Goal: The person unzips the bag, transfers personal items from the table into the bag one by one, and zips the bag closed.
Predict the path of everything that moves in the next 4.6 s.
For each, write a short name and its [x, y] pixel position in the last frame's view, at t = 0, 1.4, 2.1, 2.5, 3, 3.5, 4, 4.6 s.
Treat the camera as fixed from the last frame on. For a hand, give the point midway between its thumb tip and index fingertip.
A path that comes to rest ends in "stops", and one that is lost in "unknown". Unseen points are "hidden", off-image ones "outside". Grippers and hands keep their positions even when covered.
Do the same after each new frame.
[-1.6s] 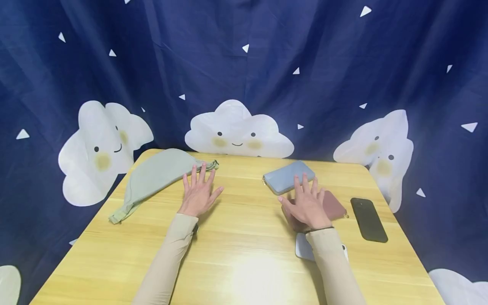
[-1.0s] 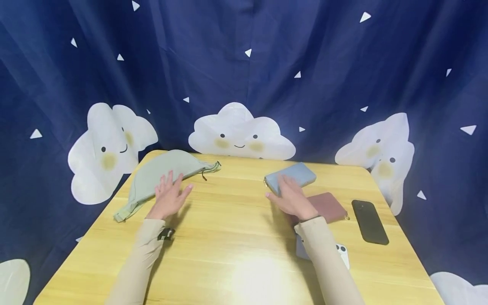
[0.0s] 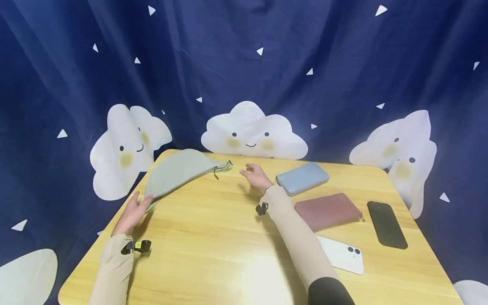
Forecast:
pale green waist bag: [178, 170] [179, 170] [179, 171] [183, 173] [190, 174] [200, 176] [208, 178] [211, 180]
right hand: [242, 167] [229, 163] [226, 165] [228, 170] [234, 173] [244, 177] [252, 181] [257, 183]

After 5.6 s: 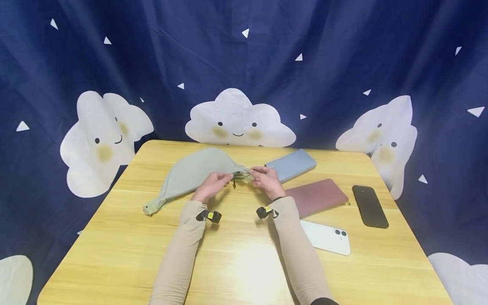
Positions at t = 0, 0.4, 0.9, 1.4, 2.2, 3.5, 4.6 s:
left hand: [230, 175] [234, 176] [236, 177] [236, 176] [235, 173] [237, 182] [234, 184]

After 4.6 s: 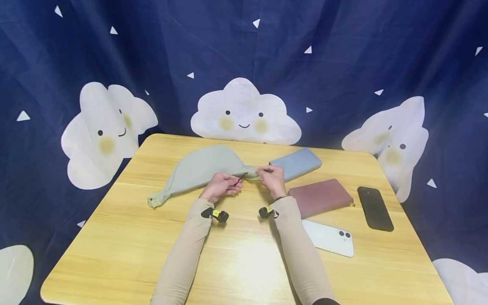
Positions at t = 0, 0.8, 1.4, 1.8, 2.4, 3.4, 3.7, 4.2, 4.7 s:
pale green waist bag: [204, 168] [206, 170] [207, 171] [208, 172] [210, 171] [211, 172] stops
left hand: [238, 181] [237, 182] [237, 183] [236, 183] [234, 184] [229, 187] [228, 187] [228, 189] [225, 190]
right hand: [255, 170] [259, 170] [260, 169] [260, 169] [263, 168] stops

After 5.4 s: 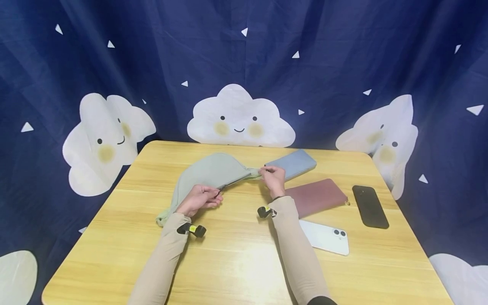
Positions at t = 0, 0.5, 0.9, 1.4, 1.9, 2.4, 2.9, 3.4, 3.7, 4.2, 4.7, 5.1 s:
left hand: [217, 194] [215, 195] [212, 197] [208, 199] [205, 200] [202, 202] [196, 204] [191, 206] [188, 208] [184, 210] [180, 212] [174, 213]

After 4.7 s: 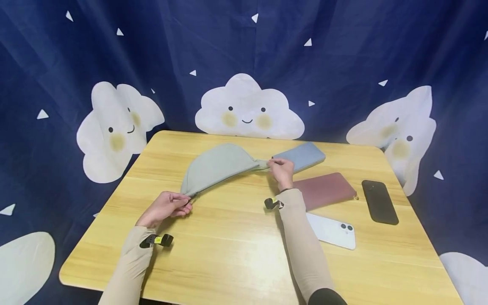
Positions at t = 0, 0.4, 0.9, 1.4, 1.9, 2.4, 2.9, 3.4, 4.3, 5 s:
left hand: [188, 202] [182, 203] [178, 206] [176, 208] [180, 205] [207, 187] [209, 185] [209, 179] [213, 175] [214, 173]
right hand: [267, 162] [268, 161] [269, 161] [269, 161] [268, 162] [267, 163] [265, 160] [239, 174] [215, 199] [220, 194]

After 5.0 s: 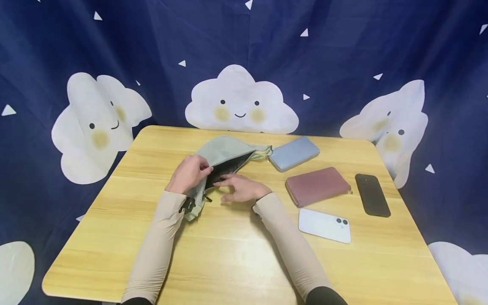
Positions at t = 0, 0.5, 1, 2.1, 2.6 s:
right hand: [215, 193] [236, 171] [301, 157] [386, 203] [382, 209]

